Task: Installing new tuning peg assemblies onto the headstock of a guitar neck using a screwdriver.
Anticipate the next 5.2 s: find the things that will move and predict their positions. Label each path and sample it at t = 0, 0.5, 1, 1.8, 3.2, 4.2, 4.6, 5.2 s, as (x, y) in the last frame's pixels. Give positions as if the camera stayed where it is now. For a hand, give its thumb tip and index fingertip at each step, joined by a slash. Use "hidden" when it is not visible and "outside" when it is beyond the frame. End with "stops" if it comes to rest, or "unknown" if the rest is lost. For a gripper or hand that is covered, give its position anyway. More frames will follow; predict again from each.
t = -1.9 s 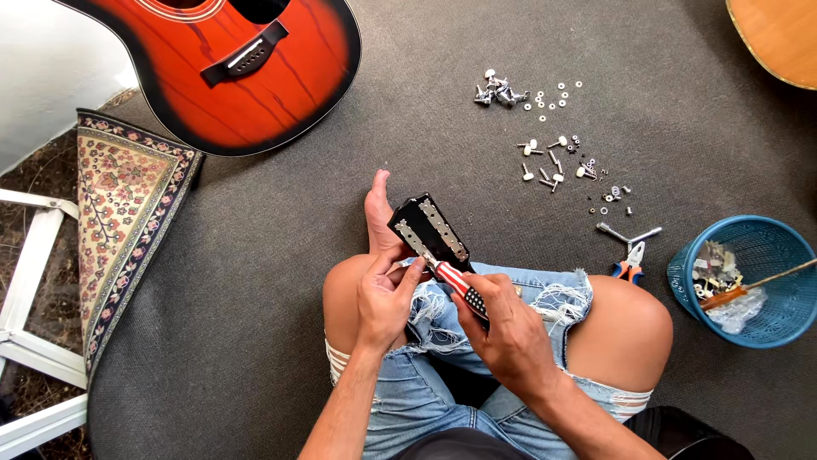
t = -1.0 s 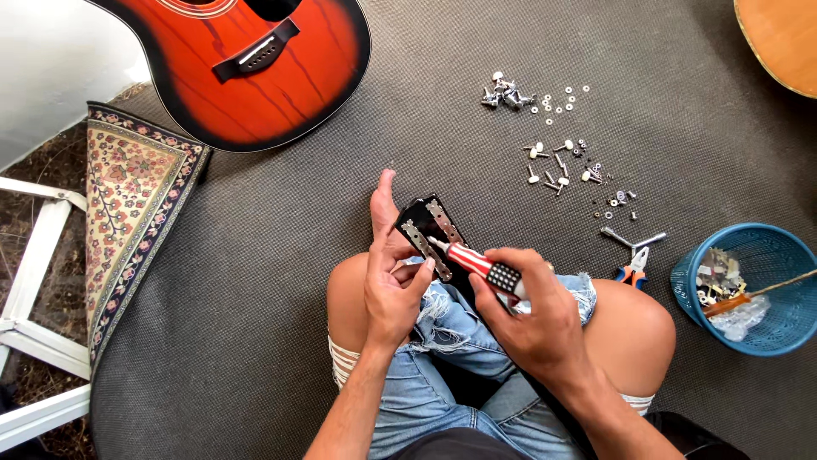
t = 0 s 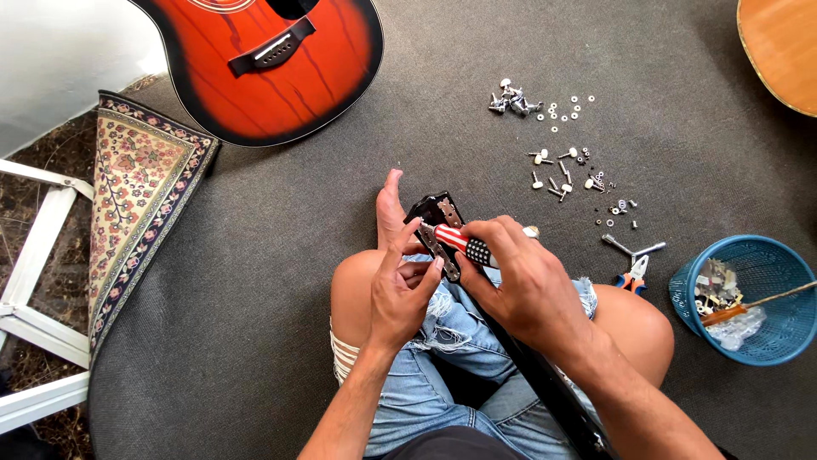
black guitar neck with headstock: (511, 339) (515, 337) (514, 337) (502, 327) (498, 321) (501, 321) (505, 320) (510, 319)
stars-and-stripes screwdriver: (463, 244) (431, 232) (425, 233) (428, 230) (448, 215) (469, 210) (510, 225) (517, 240)
right hand: (457, 258)/(460, 231) (433, 242)/(437, 223) (425, 247)/(437, 232) (423, 245)/(424, 208) (433, 230)/(449, 199) (460, 218)/(477, 197) (521, 229)/(525, 212) (528, 243)/(533, 230)

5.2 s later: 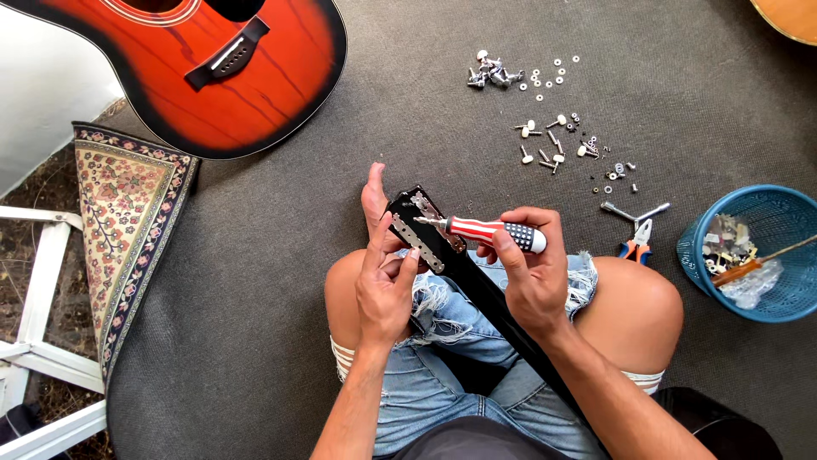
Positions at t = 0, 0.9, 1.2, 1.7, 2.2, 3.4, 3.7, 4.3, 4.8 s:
black guitar neck with headstock: (498, 310) (498, 312) (500, 313) (509, 315) (499, 301) (489, 323) stops
stars-and-stripes screwdriver: (489, 233) (510, 222) (528, 196) (532, 207) stops
small metal tuner post: (544, 156) (544, 156) (544, 156) (544, 156) (543, 153) (413, 251) (409, 252) hidden hidden
right hand: (500, 234)/(506, 219) (525, 225)/(529, 211) (532, 195)/(541, 187) (534, 219)/(541, 207) (546, 156)/(552, 155) (426, 253)/(424, 251) (421, 255)/(420, 258) (411, 253)/(409, 254) (411, 253)/(409, 254)

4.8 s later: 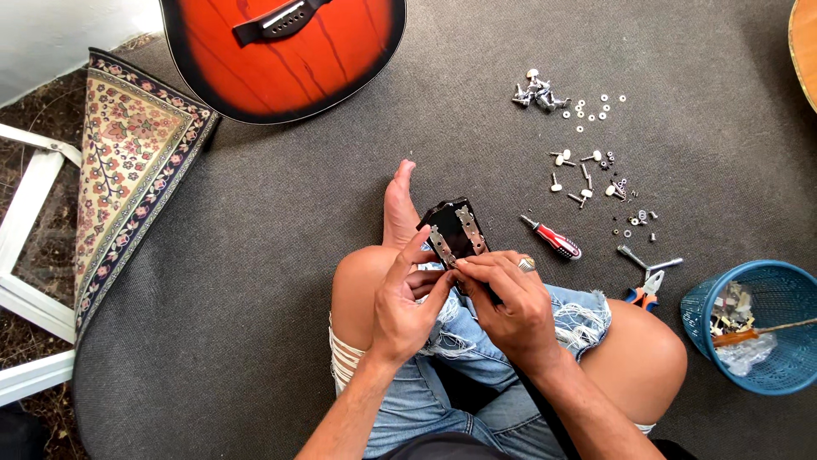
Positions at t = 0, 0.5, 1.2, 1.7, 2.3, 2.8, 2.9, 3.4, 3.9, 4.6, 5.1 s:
left hand: (448, 279)/(422, 231) (449, 278)/(423, 231) (451, 279)/(417, 230) (453, 276)/(387, 227) (455, 274)/(391, 226) (454, 274)/(392, 225) (456, 275)/(391, 225) (455, 276)/(404, 227) (456, 275)/(416, 226) (446, 259)/(426, 217) (446, 258)/(428, 220)
right hand: (459, 268)/(457, 270) (456, 271)/(456, 271) (499, 217)/(501, 208) (458, 250)/(450, 246) (455, 253)/(446, 248) (460, 244)/(457, 249) (461, 242)/(459, 248) (462, 241)/(457, 251) (480, 255)/(448, 262) (464, 257)/(463, 266) (461, 261)/(460, 268)

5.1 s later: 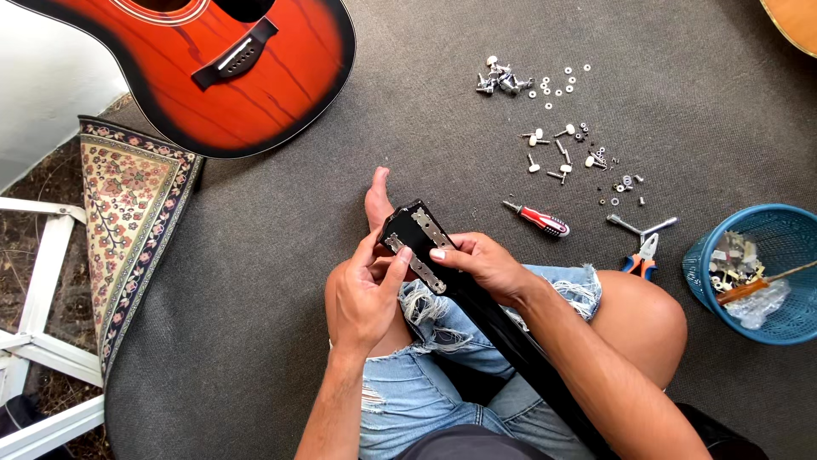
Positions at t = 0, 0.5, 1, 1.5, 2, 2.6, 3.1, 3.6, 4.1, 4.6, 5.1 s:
left hand: (407, 256)/(388, 223) (412, 254)/(397, 223) (408, 251)/(394, 224) (422, 235)/(399, 211) (421, 235)/(401, 208) (418, 241)/(401, 212) (418, 244)/(402, 213) (421, 241)/(401, 212) (417, 240)/(399, 213) (421, 241)/(405, 213) (374, 270)/(363, 251)
right hand: (425, 256)/(426, 263) (429, 257)/(415, 241) (431, 256)/(418, 239) (441, 240)/(428, 232) (440, 242)/(426, 232) (438, 247)/(424, 231) (433, 250)/(424, 244) (424, 254)/(440, 274) (421, 260)/(436, 274) (433, 244)/(448, 266) (471, 282)/(463, 281)

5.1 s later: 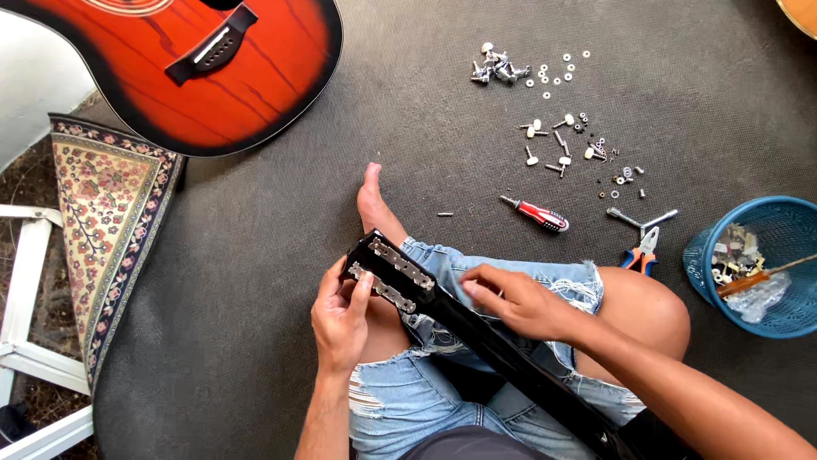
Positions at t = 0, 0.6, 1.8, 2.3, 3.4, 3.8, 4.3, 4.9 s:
black guitar neck with headstock: (483, 340) (472, 338) (492, 343) (494, 336) (492, 338) (486, 351) (467, 314) (498, 243)
small metal tuner post: (446, 213) (441, 217) (454, 272) (499, 207) (522, 185) stops
left hand: (366, 278)/(354, 257) (373, 266)/(364, 240) (389, 259)/(380, 232) (386, 258)/(379, 236) (386, 257)/(378, 235) (379, 281)/(380, 256) (367, 214)/(365, 194) (431, 136)/(430, 94)
right hand: (469, 288)/(460, 286) (440, 220)/(444, 215) (454, 287)/(456, 267) (502, 219)/(498, 209) (512, 236)/(514, 223) (520, 406)/(526, 345) (493, 379)/(508, 322) (516, 308)/(532, 253)

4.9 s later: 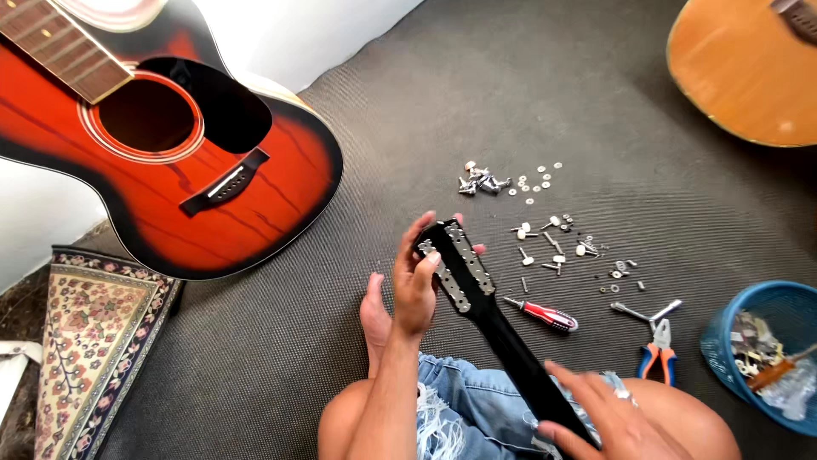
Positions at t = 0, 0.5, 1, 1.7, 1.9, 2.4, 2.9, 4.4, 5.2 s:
black guitar neck with headstock: (516, 356) (503, 318) (506, 321) (503, 318) (503, 319) (504, 319) (504, 319) (521, 332) (513, 335)
left hand: (439, 254)/(434, 217) (444, 246)/(447, 214) (437, 236)/(447, 212) (450, 243)/(447, 210) (449, 245)/(447, 210) (449, 243)/(447, 212) (449, 245)/(447, 213) (452, 252)/(451, 215) (447, 248)/(443, 222)
right hand: (545, 430)/(550, 362) (477, 339)/(471, 291) (474, 353)/(469, 295) (474, 358)/(472, 297) (475, 359)/(472, 298) (473, 358)/(472, 299) (475, 357)/(472, 299) (548, 333)/(547, 314) (530, 321)/(558, 288)

